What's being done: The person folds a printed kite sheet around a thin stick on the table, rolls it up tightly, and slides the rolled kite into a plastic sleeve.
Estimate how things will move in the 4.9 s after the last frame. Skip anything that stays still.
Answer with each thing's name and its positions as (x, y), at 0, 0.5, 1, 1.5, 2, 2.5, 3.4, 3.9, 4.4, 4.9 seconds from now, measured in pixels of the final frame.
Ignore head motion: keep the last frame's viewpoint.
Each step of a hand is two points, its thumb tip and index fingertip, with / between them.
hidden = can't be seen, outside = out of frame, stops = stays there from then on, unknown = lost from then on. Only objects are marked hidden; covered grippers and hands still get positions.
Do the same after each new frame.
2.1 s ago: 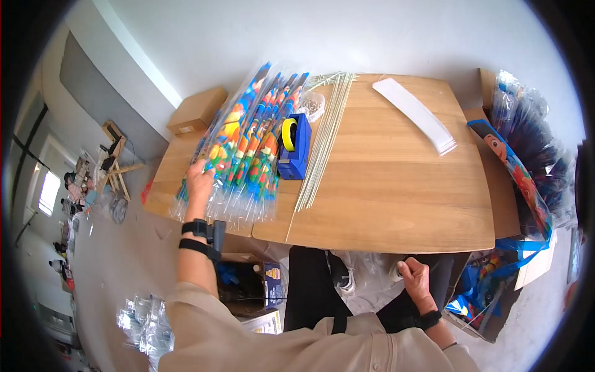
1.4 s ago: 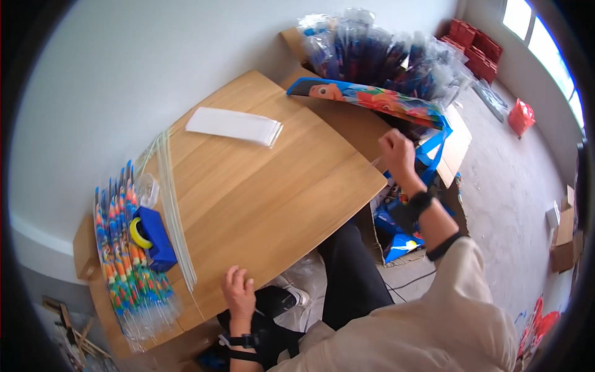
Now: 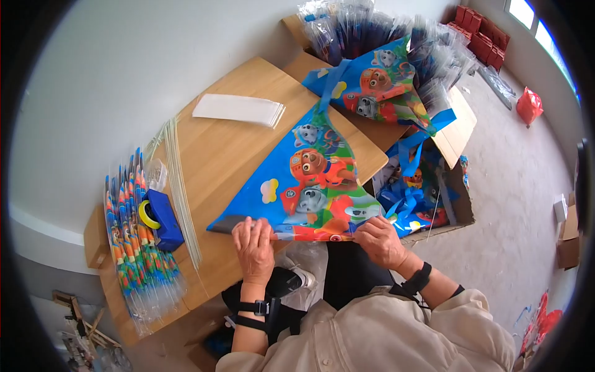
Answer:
blue cartoon-printed kite sheet with ribbon tails: (307, 191) (313, 205) (193, 90) (257, 183) (260, 186) (258, 188) (255, 187) (254, 186) (258, 181) (255, 186)
left hand: (266, 241)/(264, 223) (255, 252)/(258, 256) (155, 173)/(158, 158) (255, 237)/(250, 224) (273, 247)/(260, 226) (233, 230)/(219, 216) (217, 218)/(203, 208) (248, 230)/(233, 214) (367, 167)/(369, 154) (278, 169)/(259, 161)
right hand: (358, 243)/(358, 239) (380, 218)/(365, 202) (387, 226)/(391, 216) (316, 230)/(316, 219) (344, 180)/(356, 155) (295, 226)/(286, 201) (327, 208)/(330, 176) (320, 209)/(321, 175) (328, 207)/(328, 179) (324, 204)/(328, 173)

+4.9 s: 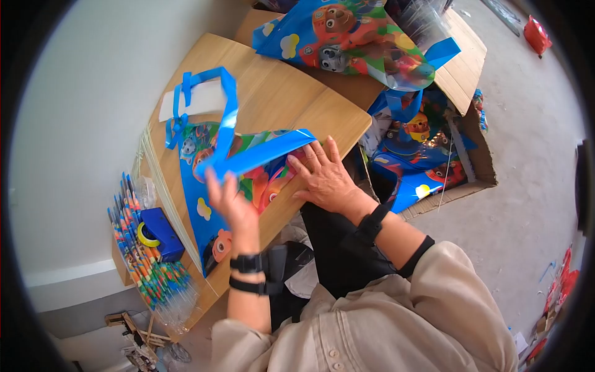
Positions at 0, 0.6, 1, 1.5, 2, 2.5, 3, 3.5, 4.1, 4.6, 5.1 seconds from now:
blue cartoon-printed kite sheet with ribbon tails: (228, 181) (227, 181) (227, 179) (227, 180) (227, 181) (224, 183) (221, 190) (225, 189) (221, 194) (218, 196) (213, 199)
left hand: (227, 174)/(212, 165) (194, 217)/(185, 223) (313, 149)/(289, 138) (288, 187)/(285, 189) (260, 210)/(261, 207) (248, 218)/(248, 212) (213, 251)/(213, 254) (212, 249)/(210, 254) (215, 254)/(211, 258) (215, 254)/(211, 258) (171, 256)/(174, 261)
right hand: (295, 196)/(292, 157) (295, 196)/(294, 158) (295, 195)/(296, 160) (295, 195)/(297, 157) (297, 191)/(298, 158) (293, 175)/(296, 135) (296, 174)/(294, 136) unknown

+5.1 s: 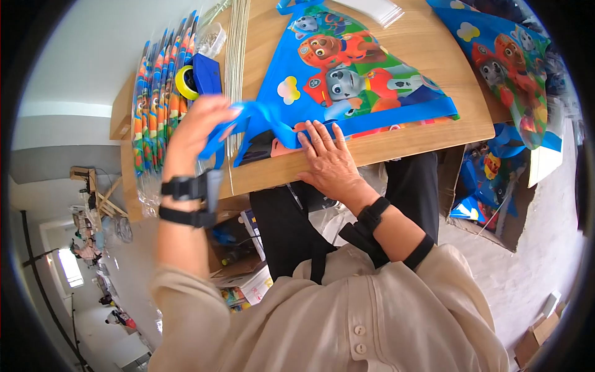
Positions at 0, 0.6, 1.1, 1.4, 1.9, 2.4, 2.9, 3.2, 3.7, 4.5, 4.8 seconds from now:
blue cartoon-printed kite sheet with ribbon tails: (342, 84) (343, 86) (339, 85) (338, 84) (345, 81) (349, 80) (362, 71) (360, 74) (366, 75) (343, 81) (345, 81)
left hand: (237, 112)/(233, 121) (288, 132)/(292, 120) (294, 141)/(295, 136) (293, 144)/(294, 143) (298, 136)/(291, 143) (297, 135)/(291, 141) (383, 101)/(371, 83) (457, 111)/(443, 91) (394, 88)/(393, 59) (252, 128)/(229, 108) (343, 136)/(337, 106)
right hand: (299, 175)/(303, 134) (301, 177)/(300, 135) (299, 175)/(299, 135) (299, 174)/(297, 132) (355, 100)/(355, 92) (435, 88)/(429, 82) (433, 93)/(430, 82) (430, 100)/(428, 96) (427, 104)/(422, 87) (422, 105)/(418, 87) (422, 105)/(418, 87)

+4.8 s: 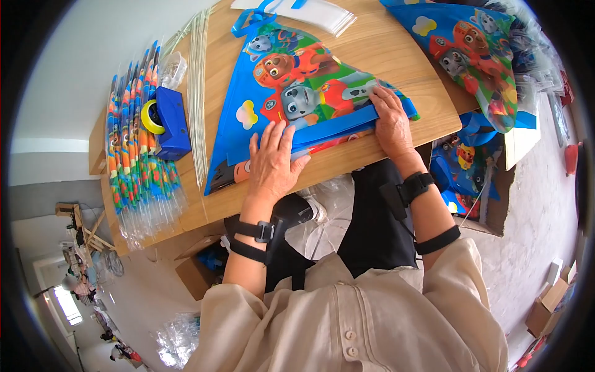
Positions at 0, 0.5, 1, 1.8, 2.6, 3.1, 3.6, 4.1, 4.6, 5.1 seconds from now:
blue cartoon-printed kite sheet with ribbon tails: (297, 100) (297, 99) (297, 98) (292, 91) (290, 91) (278, 91) stops
left hand: (302, 155)/(292, 126) (298, 170)/(285, 142) (285, 168)/(279, 147) (264, 141)/(270, 127) (280, 129)/(275, 106) (276, 130)/(268, 109) (196, 128)/(194, 130) (183, 131)/(180, 131) (197, 125)/(198, 125) (186, 109)/(183, 104)
right hand: (379, 111)/(373, 93) (388, 127)/(385, 97) (375, 138)/(365, 115) (358, 96)/(362, 96) (360, 95)/(358, 68) (297, 156)/(286, 128) stops

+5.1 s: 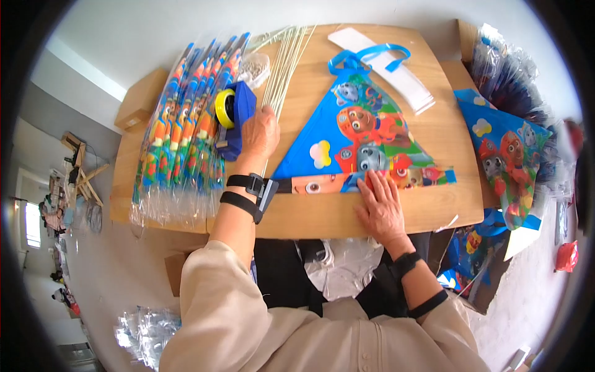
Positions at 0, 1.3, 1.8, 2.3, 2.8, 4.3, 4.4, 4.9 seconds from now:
thin pale stick: (277, 88) (369, 177) (353, 176) (351, 178) (355, 179) stops
left hand: (271, 119)/(268, 113) (310, 191)/(312, 185) (308, 190)/(307, 187) (295, 184)/(296, 182) (221, 135)/(220, 131) (350, 176)/(346, 167) (356, 178)/(351, 170) (355, 179)/(350, 171)
right hand: (360, 209)/(362, 181) (363, 213)/(371, 186) (363, 208)/(370, 183) (363, 206)/(368, 183) (364, 206)/(368, 183) (369, 204)/(373, 182) (371, 203)/(375, 180) (368, 204)/(368, 183)

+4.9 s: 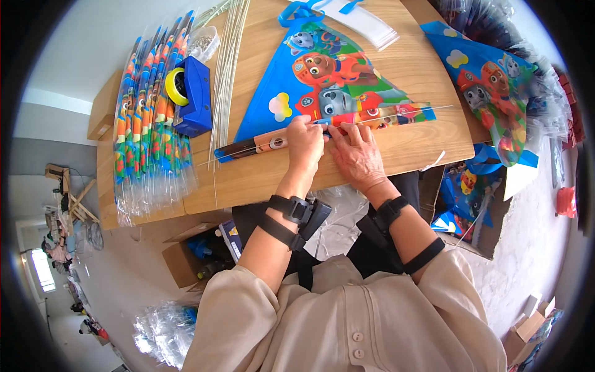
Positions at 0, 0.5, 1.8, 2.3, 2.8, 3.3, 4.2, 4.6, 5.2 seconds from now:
blue cartoon-printed kite sheet with ribbon tails: (328, 90) (328, 87) (352, 117) (335, 122) (345, 121) (352, 117) (347, 119) (346, 123) (355, 119)
thin pale stick: (329, 127) (331, 133) (339, 156) stops
left hand: (319, 125)/(313, 118) (258, 117)/(242, 109) (271, 151)/(280, 141) (247, 164)/(245, 162) (314, 159)/(308, 127) (314, 161)/(310, 129) unknown
right hand: (338, 149)/(334, 127) (338, 142)/(338, 134) (372, 109)/(368, 116) (373, 111)/(371, 113) (375, 111)/(373, 114) (488, 77)/(478, 74) (450, 59)/(448, 61) (516, 77)/(518, 78) (416, 91)/(420, 98)

